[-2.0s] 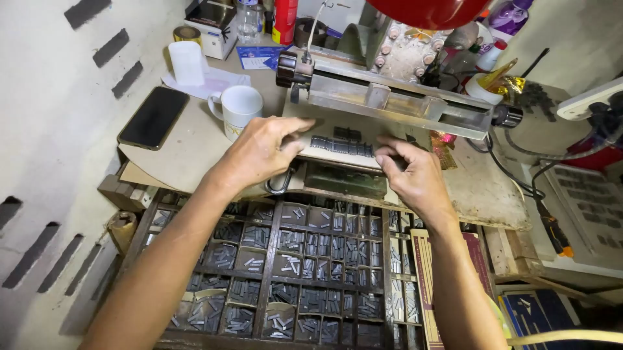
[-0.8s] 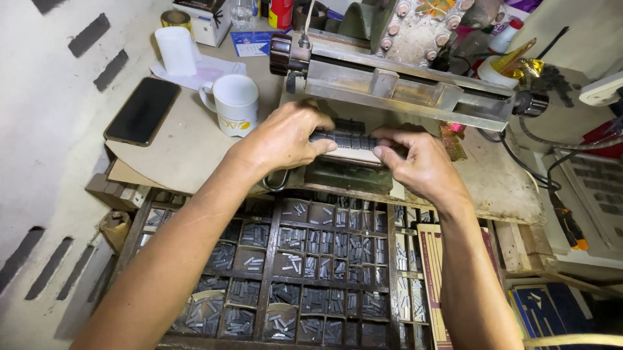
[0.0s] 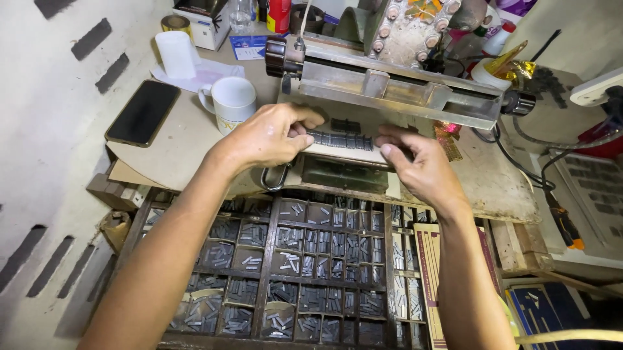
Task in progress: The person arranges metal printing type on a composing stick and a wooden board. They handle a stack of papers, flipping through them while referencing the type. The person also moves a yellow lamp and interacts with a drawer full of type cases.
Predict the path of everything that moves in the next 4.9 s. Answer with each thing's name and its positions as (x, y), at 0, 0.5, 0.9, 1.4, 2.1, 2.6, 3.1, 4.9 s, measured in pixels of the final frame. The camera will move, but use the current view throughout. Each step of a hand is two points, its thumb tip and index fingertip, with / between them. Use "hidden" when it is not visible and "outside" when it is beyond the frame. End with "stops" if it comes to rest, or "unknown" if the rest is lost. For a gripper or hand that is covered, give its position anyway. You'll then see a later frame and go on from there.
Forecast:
left hand: (310, 140)/(319, 126) (307, 142)/(323, 126) (326, 147)/(329, 130) (321, 139)/(327, 128) (318, 138)/(323, 128) (317, 179)/(311, 129) (215, 301)/(200, 271) (295, 313)/(295, 319)
right hand: (387, 154)/(375, 139) (381, 294)/(378, 282) (386, 308)/(386, 300) (387, 308)/(387, 300) (388, 307)/(387, 298) (391, 309)/(390, 300) (385, 309)/(383, 300) outside

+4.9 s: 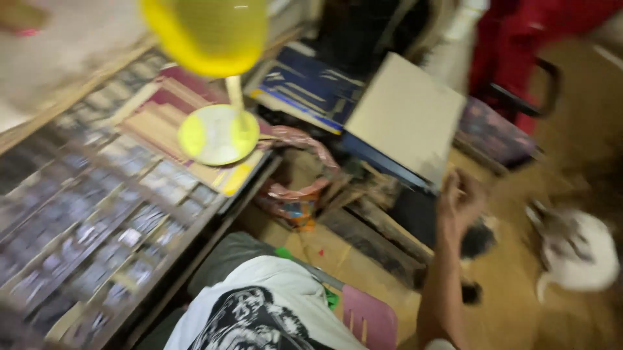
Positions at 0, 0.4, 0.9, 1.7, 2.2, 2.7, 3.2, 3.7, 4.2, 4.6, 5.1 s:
beige cardboard sheet: (405, 117) (405, 117) (405, 117) (367, 134) (394, 133) (378, 120) stops
stack of white printed papers: hidden hidden hidden hidden hidden hidden hidden (252, 195) (178, 221) (83, 254) (85, 249)
left hand: (40, 323)/(49, 324) (112, 290)/(114, 279) (372, 140)/(360, 123) (318, 150)/(315, 139) (357, 137)/(349, 136) (240, 245)/(239, 228) (161, 339)/(154, 320) (160, 334)/(156, 311) (108, 344)/(116, 311) outside (112, 335)/(72, 332)
right hand: (453, 172)/(456, 169) (453, 171)/(451, 167) (459, 179)/(458, 168) (473, 185)/(474, 175) (455, 193)/(454, 188) (309, 215)/(305, 211) (252, 182)/(242, 174) (273, 198)/(266, 193) unknown

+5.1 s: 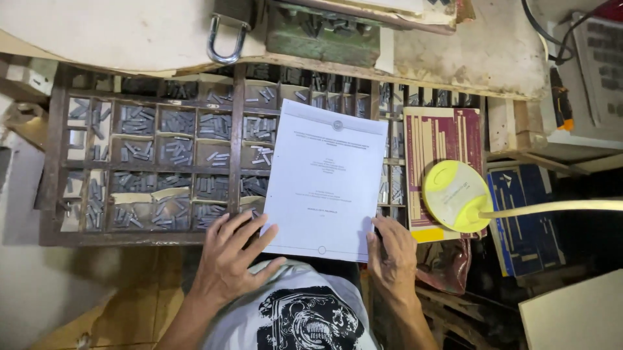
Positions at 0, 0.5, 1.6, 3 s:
left hand: (284, 257)/(274, 230) (289, 257)/(279, 236) (182, 198)/(190, 183) (189, 200)/(197, 184)
right hand: (368, 236)/(373, 222) (371, 225)/(376, 207) (396, 204)/(389, 196) (398, 203)/(393, 194)

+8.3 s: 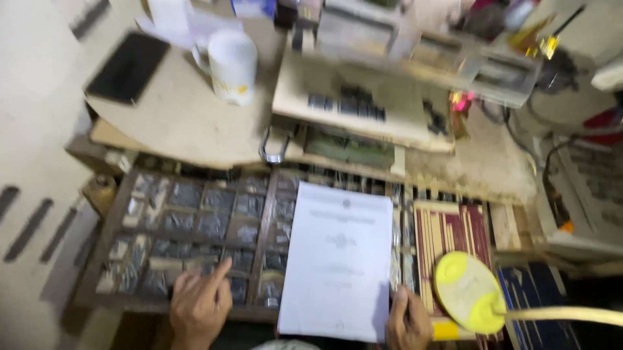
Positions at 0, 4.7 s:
stack of white printed papers: (338, 262) (354, 264)
right hand: (403, 288)/(398, 285) outside

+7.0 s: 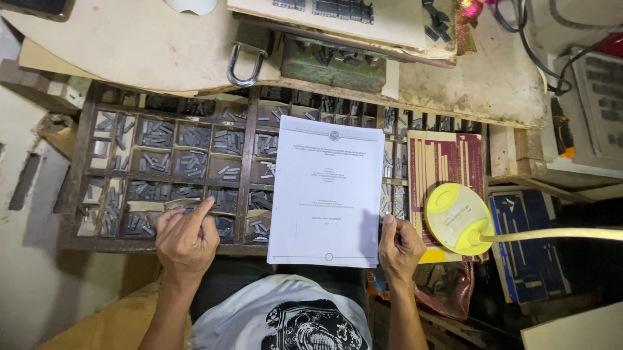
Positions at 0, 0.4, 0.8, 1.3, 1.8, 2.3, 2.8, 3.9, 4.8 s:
stack of white printed papers: (326, 192) (327, 192) (328, 193) (328, 192) (328, 193) (328, 192) (328, 192) (330, 196) (328, 171)
left hand: (196, 214)/(211, 201) (198, 214)/(212, 201) (199, 215)/(214, 202) (198, 215)/(213, 203) (198, 214)/(213, 202) (198, 213)/(212, 201) (197, 213)/(212, 201) (201, 208)/(213, 198) outside
right hand: (393, 219)/(386, 229) (394, 219)/(387, 229) (395, 220)/(388, 231) (395, 220)/(387, 231) (395, 220)/(387, 231) (393, 220)/(386, 230) (393, 219)/(386, 230) (392, 216)/(385, 228) outside

